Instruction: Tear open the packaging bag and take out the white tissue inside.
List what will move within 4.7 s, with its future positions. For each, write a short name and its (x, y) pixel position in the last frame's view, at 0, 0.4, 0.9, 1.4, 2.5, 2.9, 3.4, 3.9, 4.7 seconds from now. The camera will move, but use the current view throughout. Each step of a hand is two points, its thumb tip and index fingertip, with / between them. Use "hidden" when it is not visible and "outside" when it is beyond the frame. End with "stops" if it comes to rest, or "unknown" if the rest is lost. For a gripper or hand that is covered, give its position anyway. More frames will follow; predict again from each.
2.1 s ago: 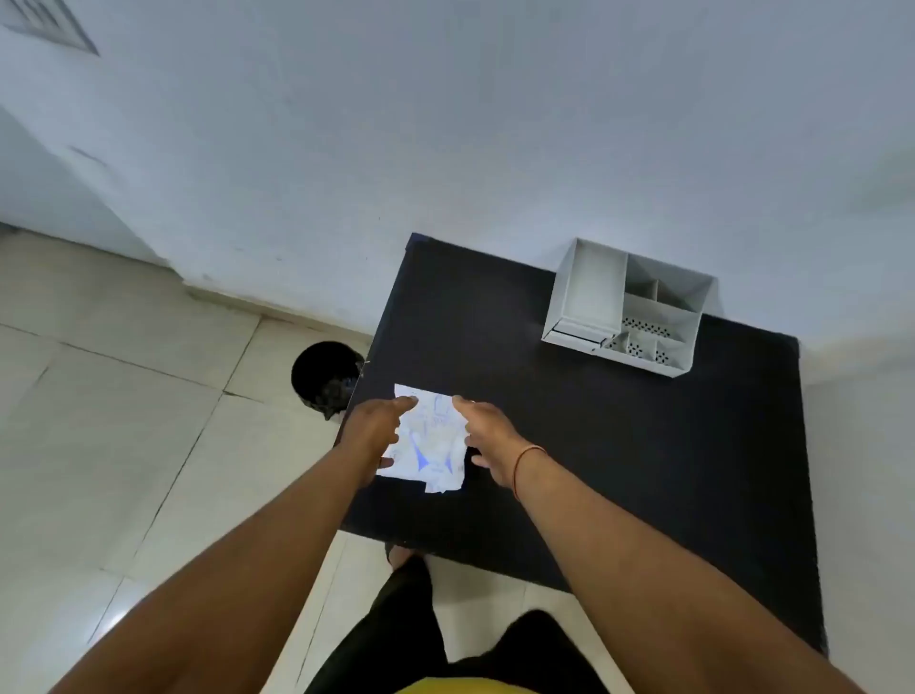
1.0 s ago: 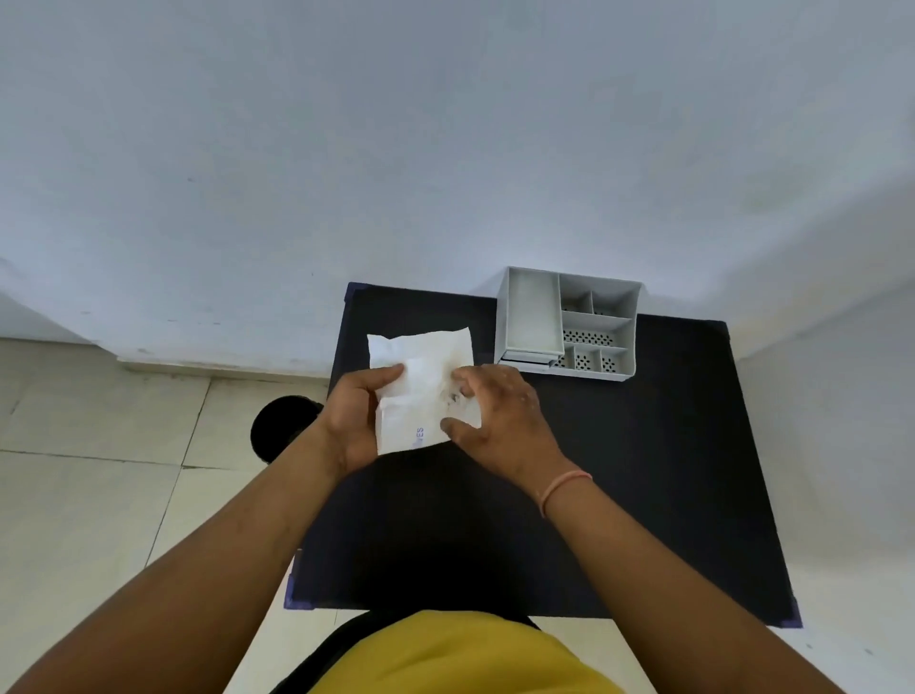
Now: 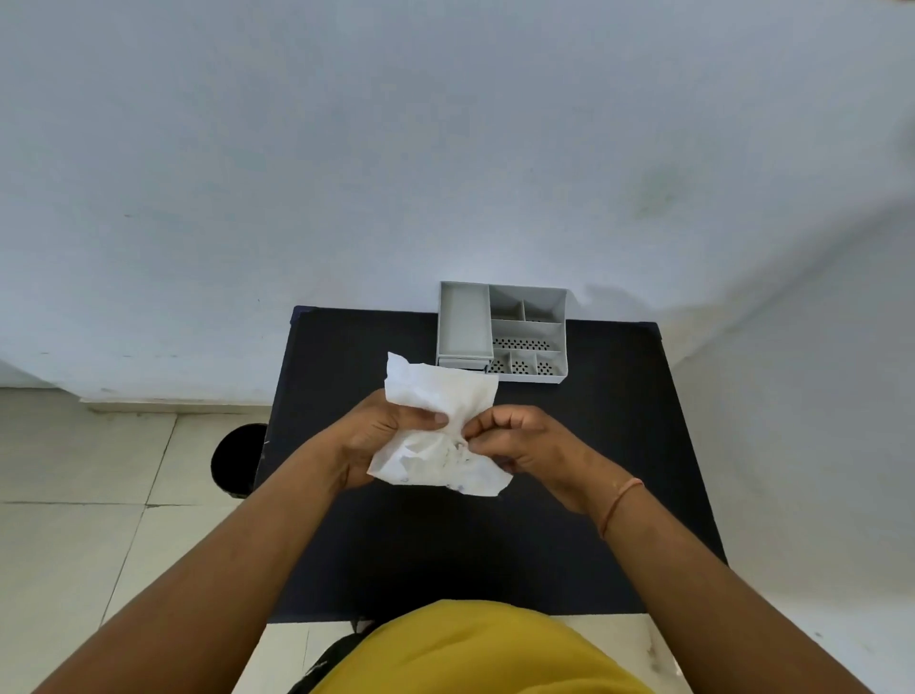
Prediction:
white packaging bag with blue print: (440, 426) (485, 425) (515, 427) (553, 433) (544, 459) (537, 473) (517, 500) (508, 514) (514, 525)
left hand: (450, 429)/(450, 395) (487, 424)/(482, 399) (514, 426)/(497, 399) (467, 408)/(474, 433) (483, 421)/(494, 436) (501, 468)/(490, 449) (499, 478)/(491, 446) (494, 483)/(482, 450) (522, 482)/(511, 449)
right hand: (473, 447)/(468, 442) (518, 457)/(512, 449) (558, 457)/(553, 449) (564, 418)/(565, 390) (559, 423)/(550, 396) (558, 436)/(548, 415) (535, 465)/(516, 470) (536, 487)/(514, 465) (523, 487)/(512, 492)

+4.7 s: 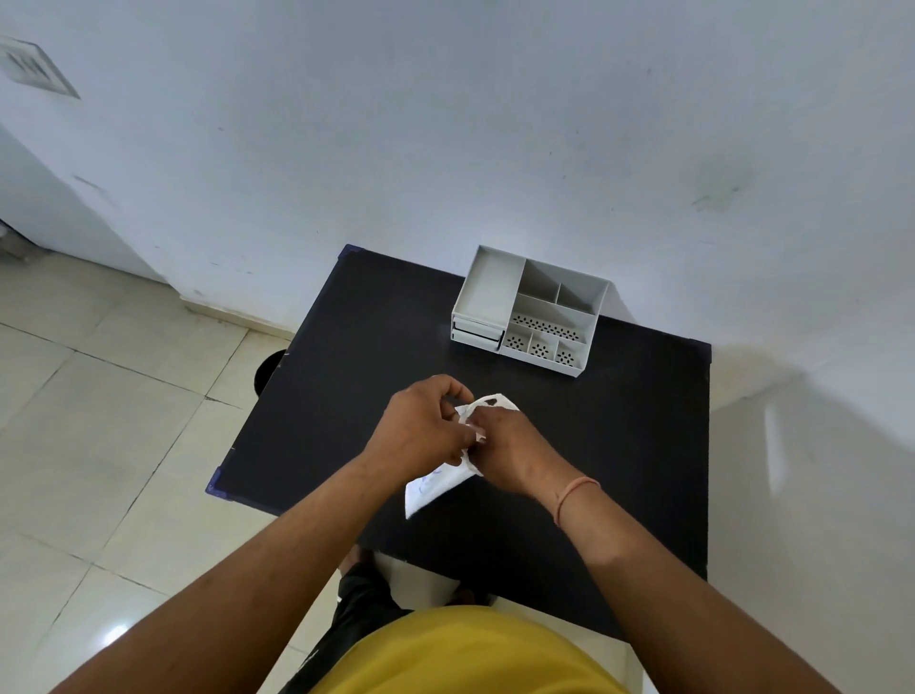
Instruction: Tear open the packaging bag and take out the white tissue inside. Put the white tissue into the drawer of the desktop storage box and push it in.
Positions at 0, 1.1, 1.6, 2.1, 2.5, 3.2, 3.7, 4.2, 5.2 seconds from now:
white packaging bag with blue print: (446, 469) (450, 461) (463, 477) (465, 457) (412, 440) (352, 431) (337, 440) (329, 439) (329, 439)
folded white tissue: hidden hidden hidden hidden (502, 457) (449, 443) (463, 418) (413, 364) (403, 393)
left hand: (471, 435)/(470, 401) (430, 454)/(432, 439) (418, 411)/(443, 438) (416, 416)/(428, 420) (358, 402)/(365, 398) (323, 386)/(326, 391) (301, 410)/(292, 393) (411, 343)/(436, 373) (412, 355)/(421, 355)

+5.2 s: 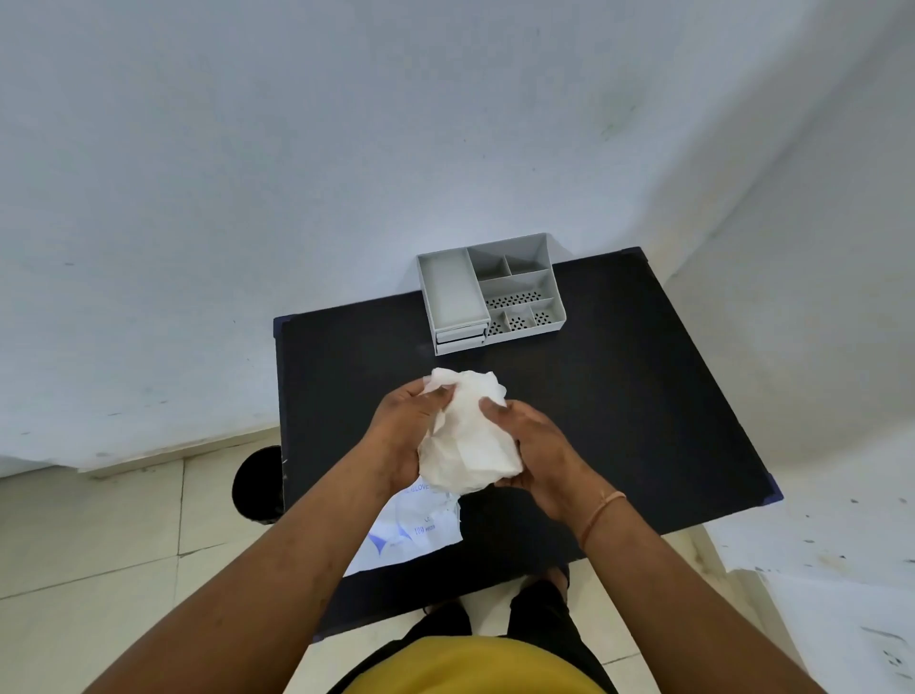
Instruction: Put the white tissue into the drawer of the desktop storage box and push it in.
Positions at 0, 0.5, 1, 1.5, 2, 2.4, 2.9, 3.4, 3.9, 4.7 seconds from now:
folded white tissue: (466, 431) (477, 411) (492, 406) (478, 408) (472, 406) (477, 397) (499, 376) (550, 355) (556, 355) (532, 355)
left hand: (449, 391)/(452, 387) (434, 353)/(476, 381) (418, 361)/(465, 377) (473, 395)/(472, 393) (471, 394)/(470, 387) (473, 404)/(470, 386) (502, 389)/(495, 379) (487, 338)/(505, 359) (458, 339)/(452, 336) (452, 364)/(451, 375)
right hand: (481, 402)/(475, 410) (495, 389)/(489, 389) (512, 396)/(505, 386) (497, 387)/(489, 392) (473, 417)/(516, 358) (493, 394)/(489, 385) (512, 393)/(500, 384) (558, 371)/(548, 365) (569, 371)/(557, 365) (537, 367)/(530, 365)

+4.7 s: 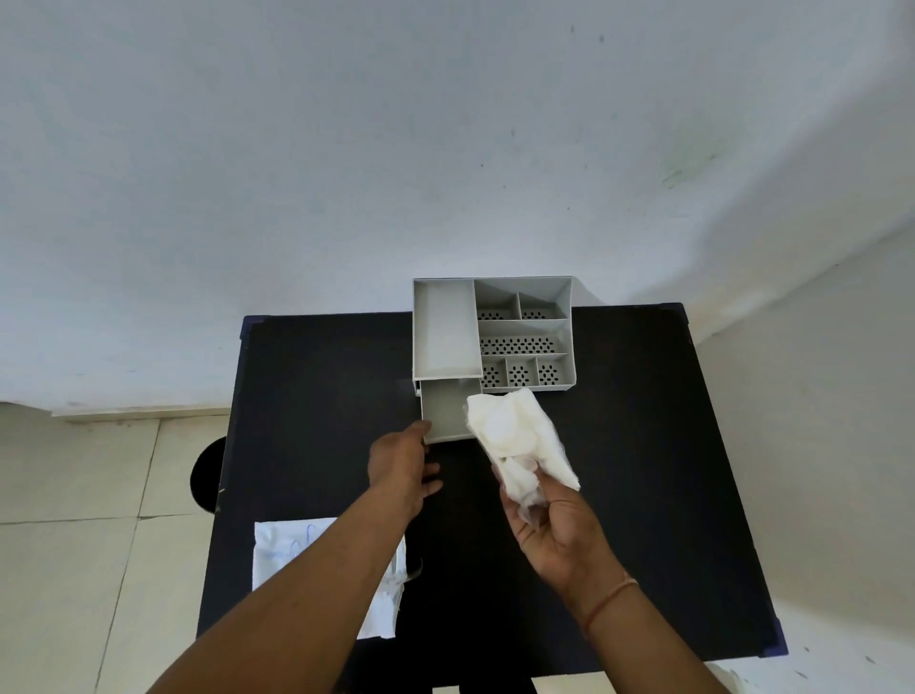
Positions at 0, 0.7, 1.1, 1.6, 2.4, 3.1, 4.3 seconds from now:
folded white tissue: (519, 444) (450, 422) (445, 411) (445, 416) (445, 412) (448, 409) (447, 387)
small grey storage box drawer: (450, 411) (431, 393) (438, 404) (440, 414) (444, 418) (448, 416) (447, 393)
left hand: (426, 424)/(425, 433) (411, 441)/(418, 429) (405, 443)/(415, 427) (412, 440)/(408, 439) (423, 438)/(417, 431) (444, 470)/(431, 418) (415, 401)/(410, 396)
right hand: (521, 466)/(515, 452) (448, 440)/(454, 430) (438, 417)/(442, 410) (472, 426)/(475, 417) (477, 422)/(475, 427) (458, 446)/(464, 413) (472, 401)/(478, 397)

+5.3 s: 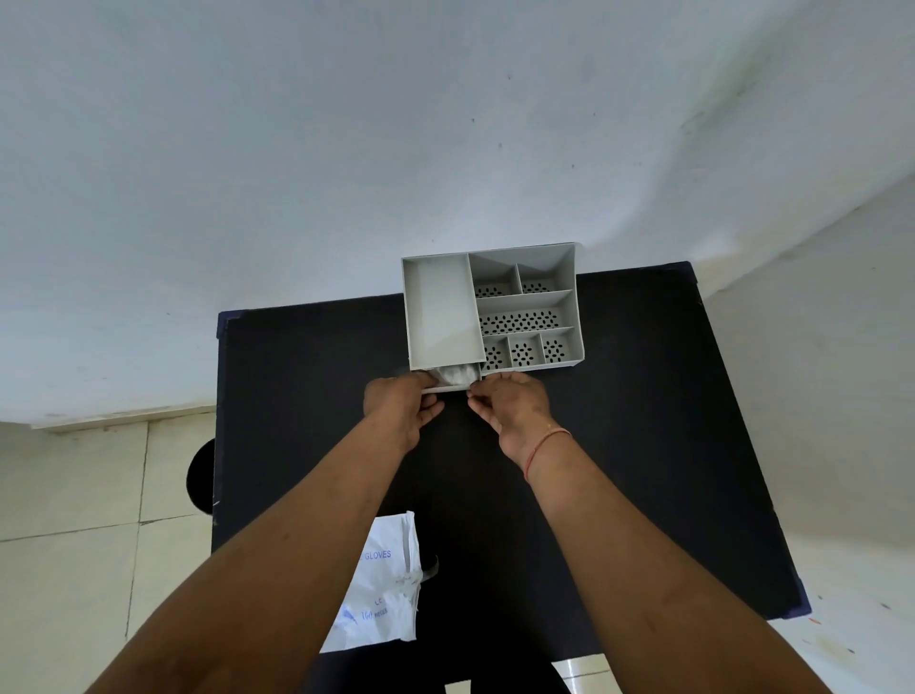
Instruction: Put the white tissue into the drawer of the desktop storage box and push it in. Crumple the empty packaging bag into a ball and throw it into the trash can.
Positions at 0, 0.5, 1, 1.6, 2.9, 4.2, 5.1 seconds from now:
white packaging bag with blue print: (377, 584) (377, 584) (377, 584) (377, 584) (325, 619) outside (57, 480)
left hand: (435, 382)/(426, 378) (438, 372)/(423, 377) (425, 385)/(422, 381) (409, 388)/(417, 376) (345, 593)/(311, 555) outside outside
right hand: (472, 390)/(480, 382) (473, 390)/(481, 382) (474, 381)/(483, 372) (478, 381)/(485, 364) (312, 589)/(309, 589) outside (54, 495)/(63, 485)

